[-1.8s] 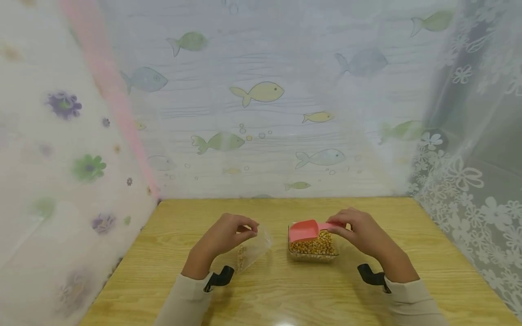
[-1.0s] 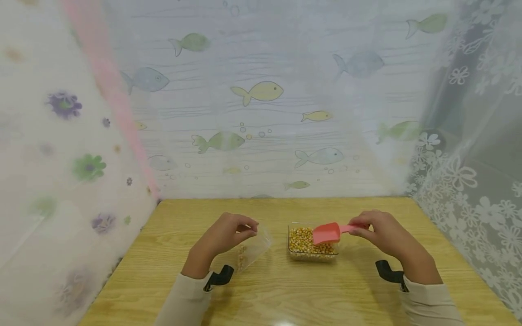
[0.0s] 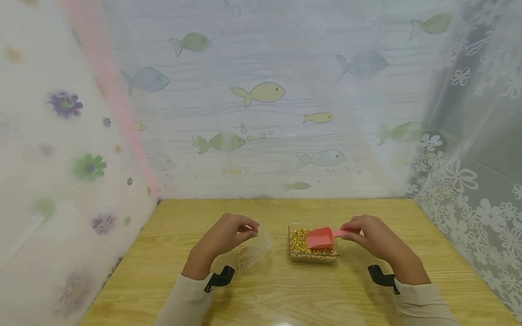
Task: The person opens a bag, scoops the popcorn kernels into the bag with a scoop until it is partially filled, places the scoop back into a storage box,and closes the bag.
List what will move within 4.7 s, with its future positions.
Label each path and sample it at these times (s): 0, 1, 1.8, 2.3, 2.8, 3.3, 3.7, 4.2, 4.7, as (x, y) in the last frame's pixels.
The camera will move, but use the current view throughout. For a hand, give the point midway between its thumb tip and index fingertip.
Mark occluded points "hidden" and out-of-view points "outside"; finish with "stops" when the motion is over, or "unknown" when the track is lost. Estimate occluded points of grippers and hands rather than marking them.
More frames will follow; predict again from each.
pink plastic scoop: (325, 237) (317, 237) (314, 237) (315, 235) (316, 233) (317, 231) (316, 229) (316, 226) (310, 221)
right hand: (338, 235) (328, 238) (324, 236) (327, 233) (330, 232) (331, 230) (331, 229) (331, 225) (326, 221)

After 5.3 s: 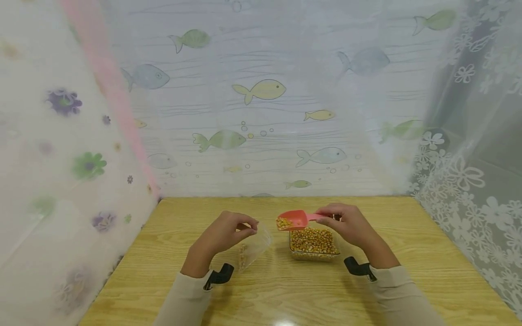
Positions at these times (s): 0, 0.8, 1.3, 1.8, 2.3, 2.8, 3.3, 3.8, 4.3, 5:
pink plastic scoop: (298, 219) (283, 224) (276, 226) (271, 227) (270, 229) (274, 227) (288, 223) (313, 222) (326, 228) (333, 237)
right hand: (313, 219) (298, 221) (289, 221) (282, 222) (281, 223) (287, 221) (304, 220) (331, 221) (343, 227) (348, 234)

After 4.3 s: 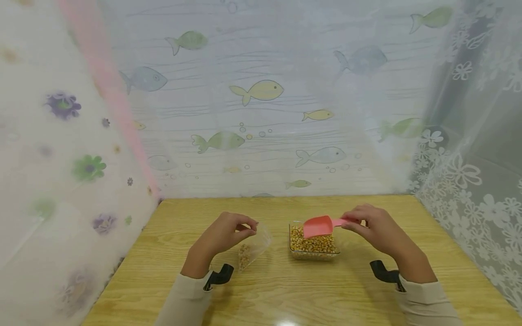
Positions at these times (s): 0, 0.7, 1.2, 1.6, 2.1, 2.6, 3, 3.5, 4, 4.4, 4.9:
pink plastic scoop: (323, 225) (331, 234) (324, 236) (318, 236) (313, 236) (314, 236) (315, 234) (317, 230) (317, 227) (314, 223) (304, 220)
right hand: (340, 224) (345, 231) (337, 233) (329, 234) (324, 235) (326, 233) (329, 231) (332, 229) (333, 225) (329, 221) (319, 218)

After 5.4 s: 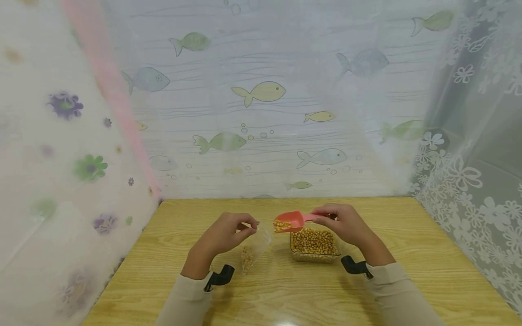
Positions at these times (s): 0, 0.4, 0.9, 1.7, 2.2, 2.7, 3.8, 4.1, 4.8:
pink plastic scoop: (294, 221) (287, 220) (283, 222) (277, 222) (274, 223) (271, 225) (273, 227) (279, 225) (303, 229)
right hand: (309, 218) (302, 217) (298, 217) (292, 217) (288, 217) (283, 217) (285, 221) (294, 221) (320, 227)

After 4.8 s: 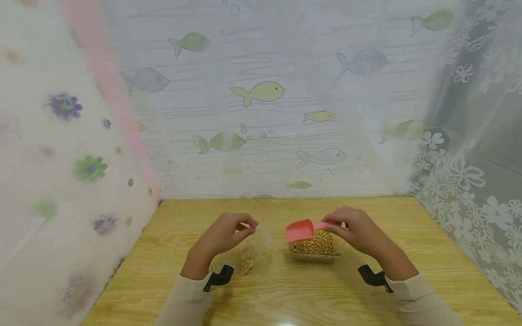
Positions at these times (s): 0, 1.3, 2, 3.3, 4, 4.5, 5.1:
pink plastic scoop: (304, 229) (325, 235) (329, 235) (315, 238) (317, 235) (319, 231) (312, 224)
right hand: (321, 228) (340, 232) (343, 233) (326, 237) (331, 233) (334, 230) (329, 225)

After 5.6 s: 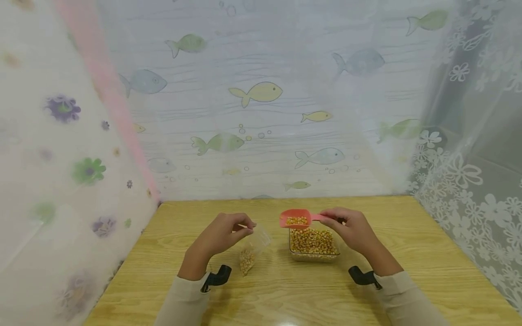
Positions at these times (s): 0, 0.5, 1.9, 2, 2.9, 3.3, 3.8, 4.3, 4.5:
pink plastic scoop: (300, 218) (287, 222) (273, 227) (273, 227) (271, 227) (278, 219) (304, 220) (322, 226) (326, 227)
right hand: (317, 219) (303, 220) (285, 221) (285, 221) (282, 219) (291, 214) (320, 217) (339, 225) (343, 226)

